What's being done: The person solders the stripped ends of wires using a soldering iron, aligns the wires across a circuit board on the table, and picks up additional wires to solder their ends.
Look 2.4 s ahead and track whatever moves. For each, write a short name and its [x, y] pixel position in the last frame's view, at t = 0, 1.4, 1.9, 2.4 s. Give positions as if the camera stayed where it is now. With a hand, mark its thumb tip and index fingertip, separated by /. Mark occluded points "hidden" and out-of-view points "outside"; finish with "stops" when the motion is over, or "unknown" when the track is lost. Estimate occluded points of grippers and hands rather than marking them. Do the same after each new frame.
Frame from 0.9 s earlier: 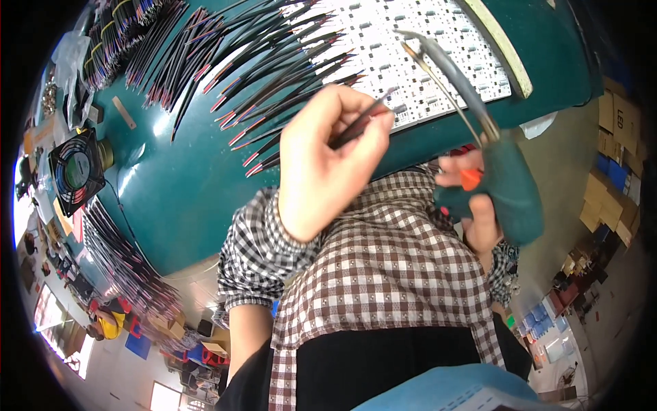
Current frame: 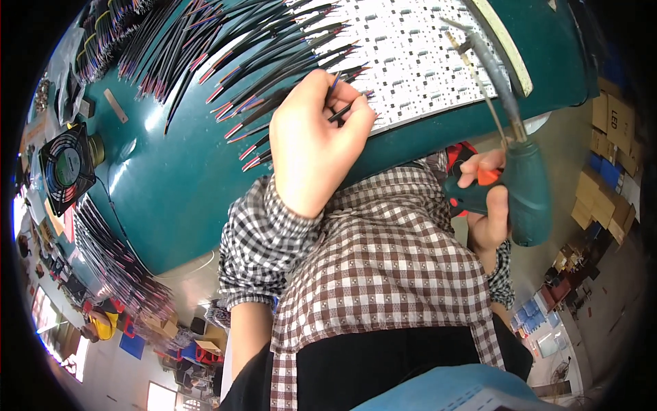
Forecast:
green soldering gun: [524, 162] [472, 188] [486, 185] [478, 185]
black wires with stripped ends: [341, 112] [356, 109] stops
left hand: [356, 105]/[344, 104] [362, 101]/[352, 102] [367, 103]/[352, 102] [370, 100]/[353, 102]
right hand: [487, 187]/[486, 146] [436, 221]/[458, 175] [450, 228]/[463, 167] [442, 226]/[464, 166]

